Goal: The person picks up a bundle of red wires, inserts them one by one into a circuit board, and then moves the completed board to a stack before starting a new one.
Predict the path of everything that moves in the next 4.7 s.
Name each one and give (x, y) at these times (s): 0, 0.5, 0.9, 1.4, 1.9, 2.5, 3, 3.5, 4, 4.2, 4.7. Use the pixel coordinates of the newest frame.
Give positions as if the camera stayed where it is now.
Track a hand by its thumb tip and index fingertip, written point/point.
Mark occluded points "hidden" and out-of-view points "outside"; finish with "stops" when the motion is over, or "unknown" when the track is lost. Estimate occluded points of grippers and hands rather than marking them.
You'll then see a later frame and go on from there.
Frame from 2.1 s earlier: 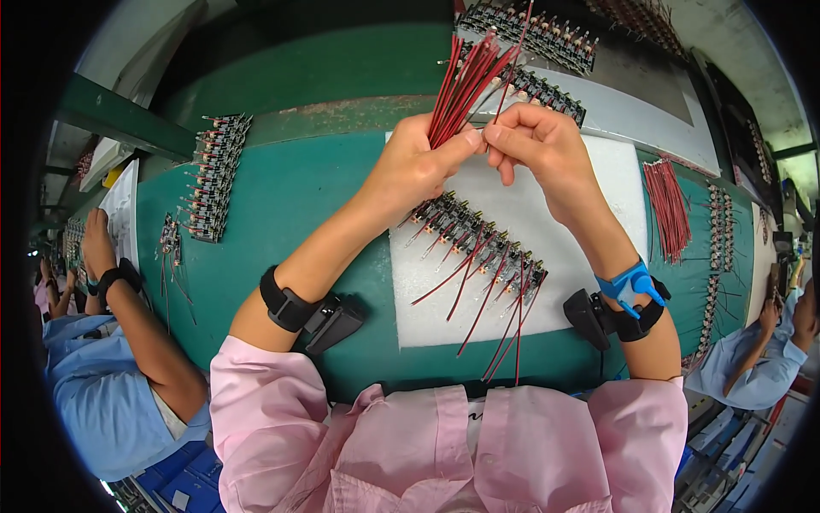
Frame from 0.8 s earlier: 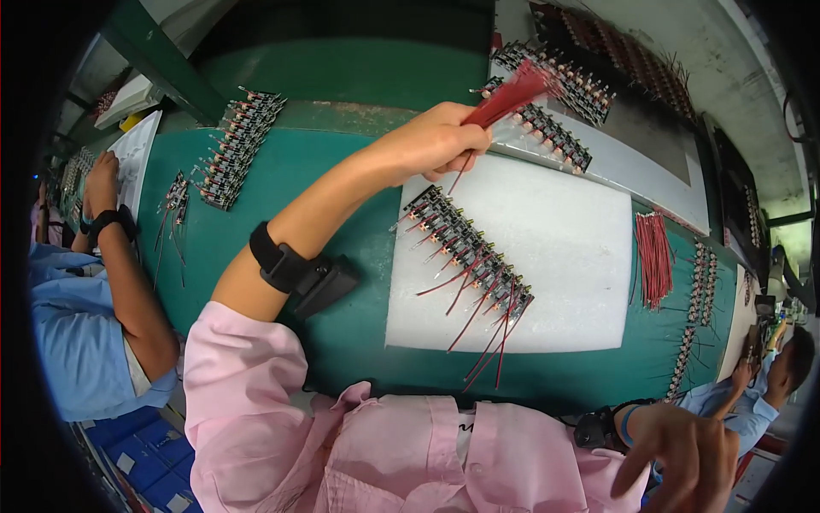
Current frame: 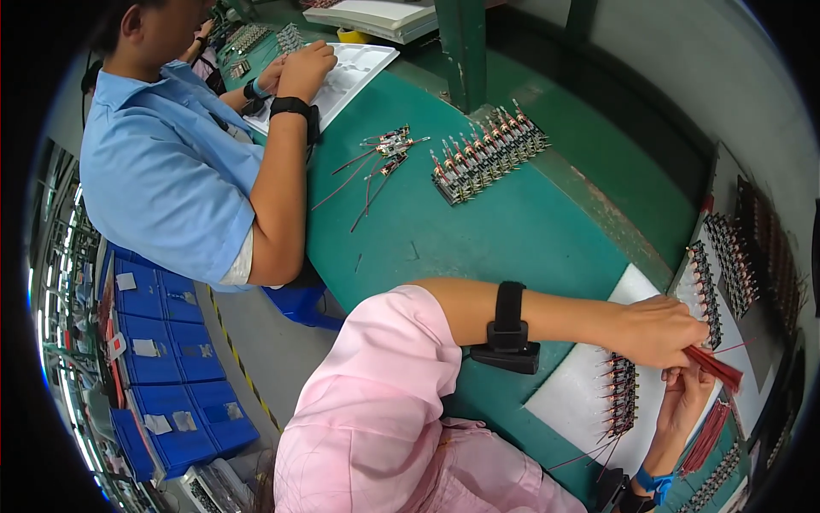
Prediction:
bundle of red wires: (709, 364) (698, 397) (712, 377) (716, 405) (688, 349) (676, 319) (683, 305) (682, 306) (682, 305) (683, 306) (699, 275)
single red wire: (725, 349) (725, 396) (720, 437) hidden hidden (718, 337) (682, 336) (681, 338) (680, 338) (681, 339) (656, 354)
left hand: (691, 361)/(676, 341) (667, 376)/(664, 361) (672, 397)/(661, 390) (677, 407)/(672, 405) (661, 347)/(660, 342) (650, 340)/(638, 335) (663, 327)/(638, 315) (659, 326)/(642, 319) (662, 326)/(640, 317) (662, 326)/(641, 318) (678, 301)/(658, 293)
right hand: (692, 355)/(691, 357) (693, 378)/(691, 376) (688, 405)/(688, 399) (697, 404)/(699, 398) (677, 351)/(676, 351) (658, 343)/(655, 346) (637, 355)/(638, 362) (636, 355)/(641, 362) (636, 354)/(641, 361) (637, 355)/(642, 360) (635, 365)/(638, 359)

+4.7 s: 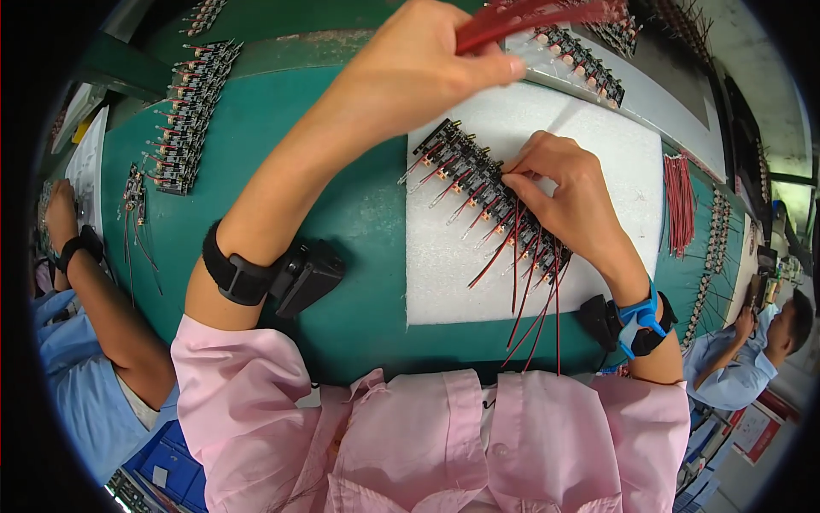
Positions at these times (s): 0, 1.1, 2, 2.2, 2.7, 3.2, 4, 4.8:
bundle of red wires: (519, 18) outside outside outside outside outside (461, 5) outside
single red wire: (523, 160) (488, 244) stops
black circuit board strip: (205, 14) outside outside outside outside (590, 5) stops
left hand: (509, 68)/(475, 79) outside outside outside outside outside (497, 8)/(530, 31) (517, 14)/(515, 52)
right hand: (520, 180)/(519, 172) (608, 233)/(602, 222) (602, 246)/(595, 234) (608, 264)/(601, 254) (614, 273)/(607, 261) (623, 277)/(616, 267) (499, 63)/(504, 79) (525, 54)/(528, 74)

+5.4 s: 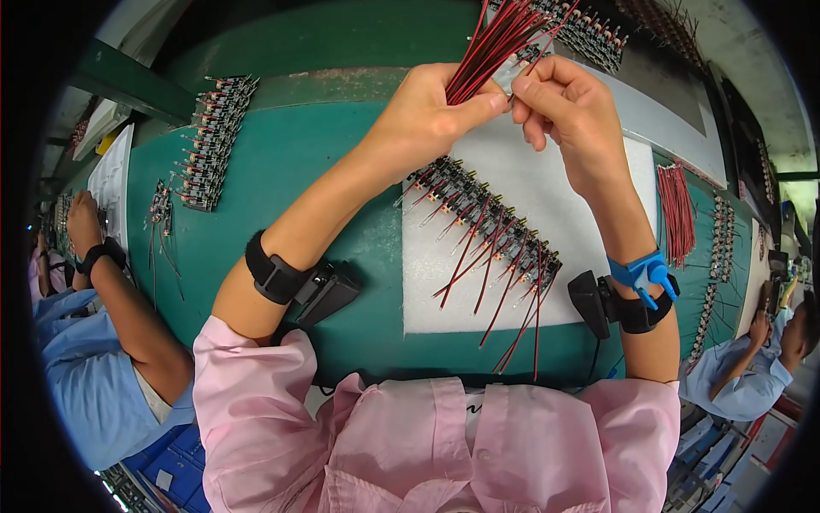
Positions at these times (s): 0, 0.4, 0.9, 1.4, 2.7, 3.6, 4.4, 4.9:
bundle of red wires: (489, 51) (488, 60) (495, 67) (494, 105) (460, 68) (434, 59) stops
single red wire: (548, 41) (580, 51) (573, 54) (539, 87) (536, 110) (541, 118) (546, 124) (549, 128)
left hand: (508, 101)/(493, 113) (501, 104)/(490, 111) (497, 115)/(483, 124) (475, 146)/(458, 144) (475, 105)/(442, 120) (467, 79)/(440, 119) stops
right hand: (517, 79)/(519, 93) (512, 91)/(517, 105) (511, 103)/(514, 116) (494, 154)/(495, 154) (492, 172)/(506, 183) (493, 174)/(503, 180) unknown

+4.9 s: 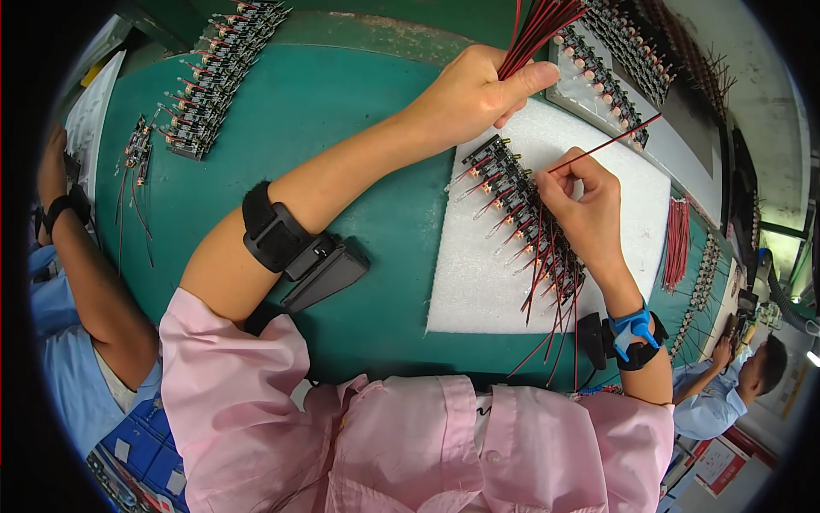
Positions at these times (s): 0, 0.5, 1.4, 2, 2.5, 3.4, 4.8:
bundle of red wires: (529, 38) (531, 38) (519, 41) (513, 41) (514, 44) (518, 45) (513, 41)
single red wire: (603, 144) (605, 143) (605, 133) (595, 127) (596, 128) (599, 136) (537, 183)

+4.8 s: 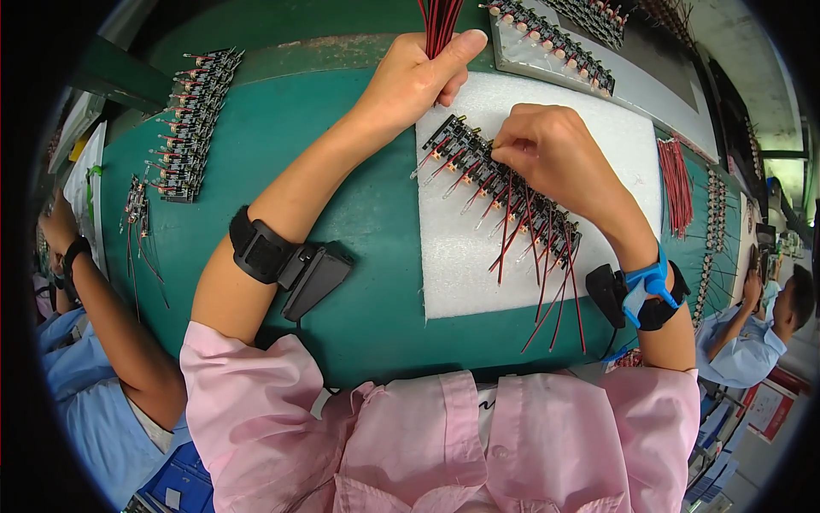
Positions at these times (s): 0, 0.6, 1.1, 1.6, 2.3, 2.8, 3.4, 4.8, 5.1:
bundle of red wires: (439, 24) (430, 19) (461, 20) (480, 20) (488, 46) (422, 21) (437, 22) (447, 22) (448, 22)
single red wire: (495, 150) (446, 227) stops
single red wire: hidden hidden (509, 4) (570, 4) (547, 34) (519, 61) (514, 60) (540, 75) (538, 78)
left hand: (482, 39)/(444, 84) outside/(482, 32) (497, 18)/(527, 48) (508, 64)/(495, 79) (492, 90)/(468, 97) (469, 19)/(439, 67) (476, 21)/(440, 79) (485, 30)/(446, 81) (486, 30)/(446, 83)
right hand: (508, 152)/(508, 146) (521, 116)/(521, 114) (507, 79)/(516, 96) (521, 51)/(518, 64) (500, 97)/(504, 104) (488, 130)/(499, 140) stops

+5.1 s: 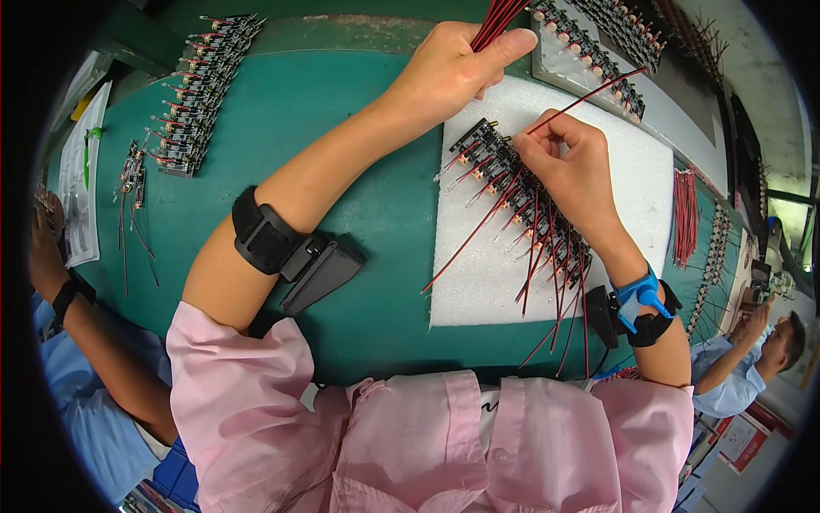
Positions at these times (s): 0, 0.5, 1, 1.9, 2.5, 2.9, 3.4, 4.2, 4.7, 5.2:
bundle of red wires: (497, 21) (503, 20) (504, 17) (498, 5) outside hidden (529, 10) (516, 16) (545, 42) (484, 17)
single red wire: (583, 97) (579, 104) (560, 117) (439, 218) stops
single red wire: hidden hidden hidden hidden (568, 50) (678, 70) (621, 19) (596, 43) (589, 59) (544, 58)
left hand: (537, 37)/(484, 84) (542, 38)/(488, 84) (546, 41)/(489, 83) (540, 7)/(566, 45) outside unknown
right hand: (518, 139)/(526, 148) (520, 141)/(529, 148) (520, 150)/(525, 144) (523, 76)/(527, 94) (578, 77)/(575, 86) (659, 86)/(658, 89) (581, 65)/(581, 74) (568, 79)/(556, 85) (552, 91)/(553, 101) (508, 120)/(513, 125)

